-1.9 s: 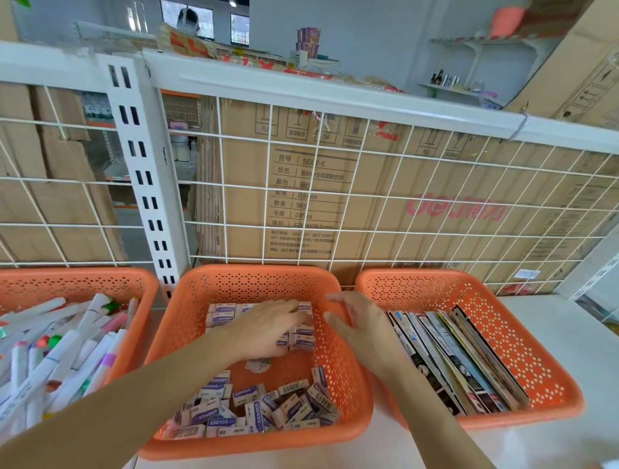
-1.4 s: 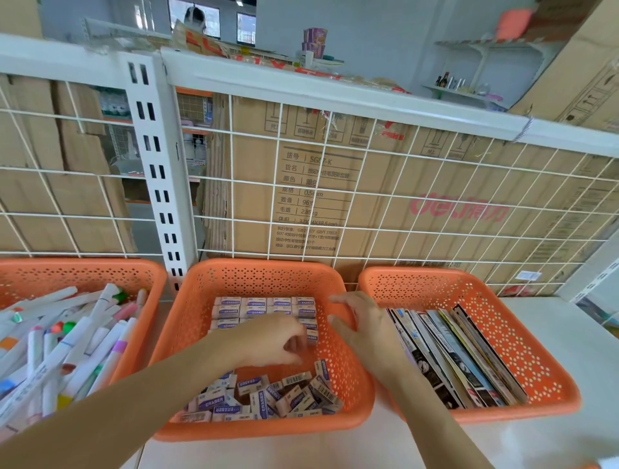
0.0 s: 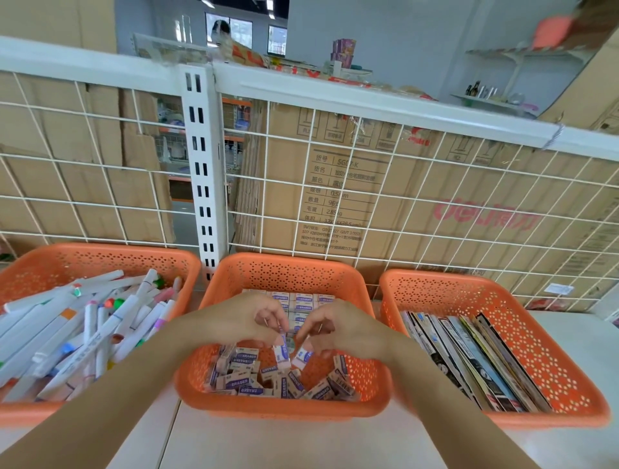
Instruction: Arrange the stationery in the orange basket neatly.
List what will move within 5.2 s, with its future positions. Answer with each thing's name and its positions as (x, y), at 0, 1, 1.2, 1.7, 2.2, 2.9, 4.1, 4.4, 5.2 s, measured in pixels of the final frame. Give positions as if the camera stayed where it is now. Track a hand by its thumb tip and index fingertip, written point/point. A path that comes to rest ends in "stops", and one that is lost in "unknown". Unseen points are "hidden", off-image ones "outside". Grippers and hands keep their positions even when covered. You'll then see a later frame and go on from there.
white and blue eraser: (281, 354) (289, 296) (284, 302) (277, 298) hidden hidden hidden hidden hidden
white and blue eraser: (303, 356) (287, 314) (289, 315) (276, 309) hidden hidden hidden hidden hidden
white and blue eraser: hidden hidden hidden hidden hidden hidden (276, 324) (282, 322) (282, 308)
white and blue eraser: hidden hidden hidden hidden hidden hidden (278, 313) (279, 306) (281, 297)
left hand: (286, 341)/(290, 331) (285, 308)/(291, 293) (279, 311)/(284, 298) (233, 305)/(238, 273) (230, 342)/(234, 306) (231, 299)/(239, 273) (272, 332)/(272, 303) (274, 329)/(276, 303) (264, 293)/(270, 283)
right hand: (302, 342)/(297, 337) (291, 303)/(291, 280) (281, 321)/(277, 289) (268, 309)/(272, 285) (243, 322)/(251, 300) (240, 343)/(240, 335) (283, 314)/(280, 312) (284, 304)/(279, 302) (279, 312)/(277, 289)

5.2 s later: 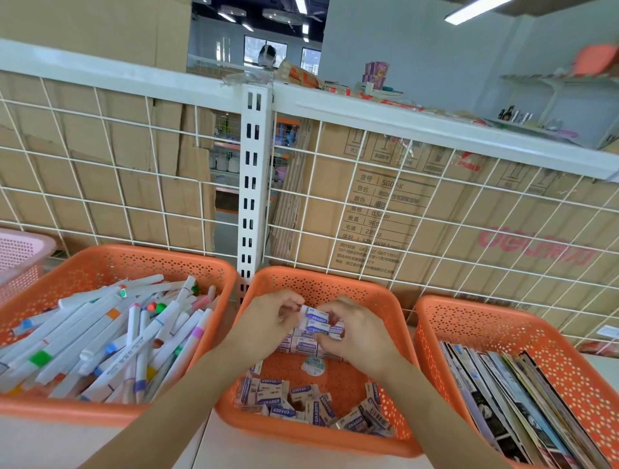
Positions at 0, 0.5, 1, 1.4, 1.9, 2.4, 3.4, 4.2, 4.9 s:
white and blue eraser: (316, 327) (310, 341) (308, 340) hidden hidden hidden hidden hidden hidden
white and blue eraser: (316, 315) (310, 331) (309, 330) hidden hidden hidden hidden hidden hidden
white and blue eraser: (305, 394) (305, 394) (305, 394) (310, 387) (316, 379) (317, 346) (323, 331) (337, 311) (335, 339)
white and blue eraser: (273, 390) (273, 390) (273, 390) (273, 390) (273, 392) (296, 352) (310, 330) (335, 323) (334, 349)
left hand: (299, 310)/(306, 300) (288, 323)/(296, 302) (291, 324)/(298, 305) (294, 330)/(303, 327) (278, 377)/(285, 375) (301, 345)/(305, 335) (321, 302)/(317, 298) (342, 329)/(341, 307) (338, 348)/(345, 323)
right hand: (313, 331)/(312, 307) (306, 344)/(309, 318) (301, 334)/(308, 317) (303, 391)/(312, 386) (310, 370)/(310, 371) (317, 339)/(316, 343) (307, 335)/(306, 324) (332, 317)/(332, 313) (376, 318)/(374, 309)

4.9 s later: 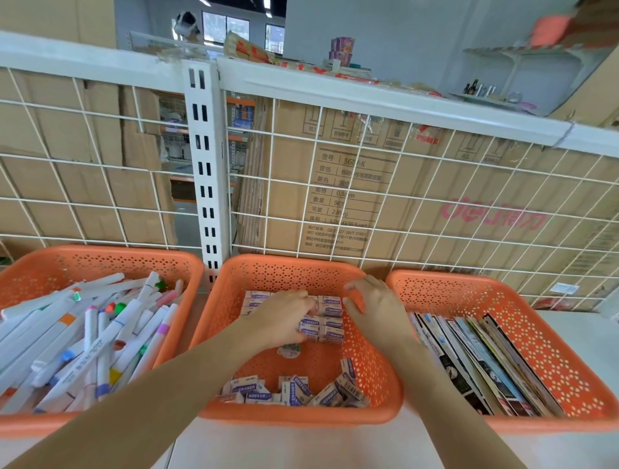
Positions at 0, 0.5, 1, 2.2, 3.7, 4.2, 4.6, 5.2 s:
white and blue eraser: hidden hidden hidden (301, 343) (339, 319) (338, 321) hidden hidden
white and blue eraser: hidden hidden hidden (311, 357) (340, 329) (335, 332) (337, 330) hidden
left hand: (312, 329)/(318, 304) (319, 329)/(324, 302) (341, 373)/(346, 364) (305, 329)/(307, 323) (338, 333)/(346, 310) (342, 334)/(349, 302) (345, 335)/(354, 314) (265, 300)/(267, 305)
right hand: (347, 296)/(345, 288) (348, 297)/(345, 290) (350, 297)/(347, 285) (311, 352)/(309, 342) (359, 289)/(362, 279) (361, 291)/(363, 278) (360, 292)/(362, 280) (328, 312)/(328, 314)

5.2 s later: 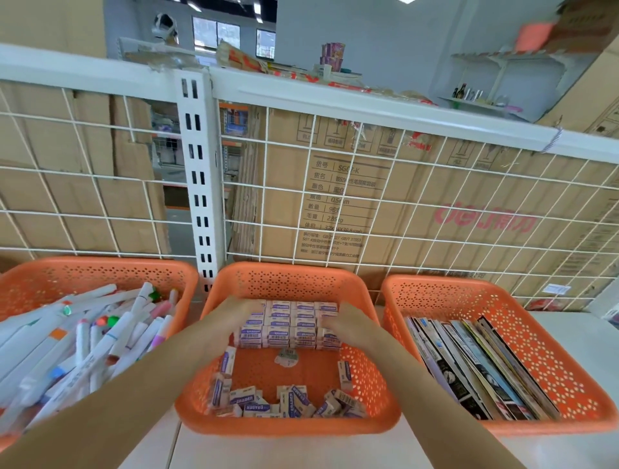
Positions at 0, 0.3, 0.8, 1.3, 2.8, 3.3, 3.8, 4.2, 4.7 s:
white and blue eraser: hidden hidden hidden hidden hidden hidden hidden (266, 350) (278, 340)
white and blue eraser: hidden hidden hidden hidden hidden hidden hidden (298, 333) (277, 320)
left hand: (260, 308)/(262, 313) (263, 324)/(261, 321) (261, 324)/(263, 322) (262, 340)/(269, 279) (277, 346)/(284, 298) (277, 333)/(281, 315) (245, 403)/(249, 388) (266, 358)/(275, 342) (280, 332)/(281, 316)
right hand: (323, 319)/(323, 321) (320, 321)/(313, 322) (317, 316)/(309, 319) (321, 339)/(317, 293) (314, 345)/(298, 291) (297, 342)/(292, 330) (295, 395)/(290, 378) (301, 333)/(299, 325) (278, 328)/(280, 318)

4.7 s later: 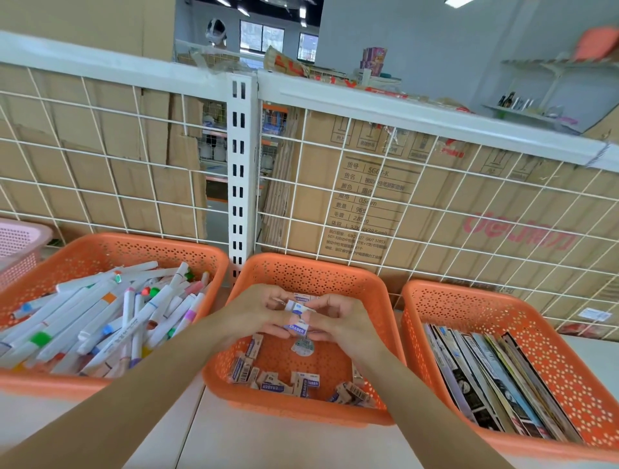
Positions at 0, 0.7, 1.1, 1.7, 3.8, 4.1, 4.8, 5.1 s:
white and blue eraser: (298, 327) (308, 337) (312, 339) (280, 357) (266, 347) stops
white and blue eraser: (299, 308) (311, 327) (316, 330) (282, 349) (266, 339) stops
white and blue eraser: hidden hidden hidden hidden (292, 347) (295, 351) (303, 347) (302, 331)
white and blue eraser: hidden hidden hidden hidden hidden (251, 372) (290, 341) (294, 339)
left hand: (301, 320)/(303, 306) (256, 322)/(262, 322) (276, 356)/(283, 333) (265, 342)/(275, 338) unknown
right hand: (299, 317)/(302, 308) (305, 340)/(308, 315) (311, 342)/(313, 318) (288, 357)/(281, 338) (290, 347)/(288, 347) (292, 354)/(292, 345) (297, 335)/(295, 333) (300, 321)/(297, 324)

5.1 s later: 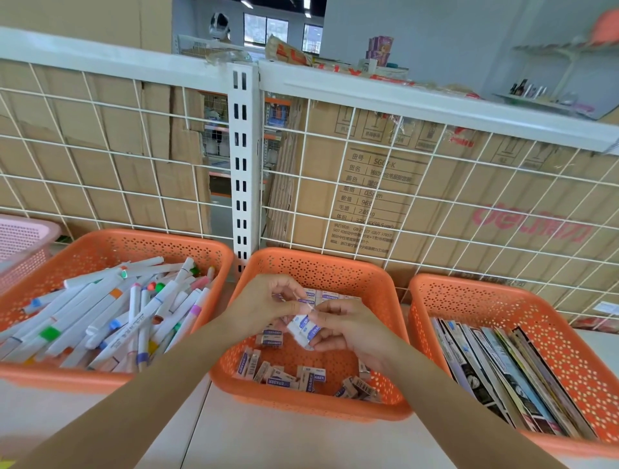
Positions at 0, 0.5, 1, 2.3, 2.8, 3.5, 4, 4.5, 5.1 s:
white and blue eraser: (308, 326) (308, 310) (302, 340) hidden hidden (299, 334) (299, 334) (299, 334) hidden
white and blue eraser: (300, 334) (308, 322) (301, 350) hidden hidden (298, 344) (298, 344) (298, 344) hidden
white and blue eraser: hidden hidden hidden hidden (306, 349) (321, 342) (320, 347) (323, 324) (334, 330)
white and blue eraser: (281, 381) (281, 381) (281, 381) (281, 381) (281, 381) (286, 381) (305, 347) (315, 334) (336, 341)
left hand: (310, 308)/(306, 298) (303, 327)/(311, 303) (279, 320)/(299, 295) (277, 313)/(294, 302) unknown
right hand: (306, 315)/(303, 318) (309, 333)/(309, 305) (309, 347)/(311, 330) (284, 374)/(277, 361) (310, 347)/(304, 343) (318, 338)/(308, 335) (314, 331)/(310, 325) (322, 313)/(320, 314) (364, 300)/(363, 292)

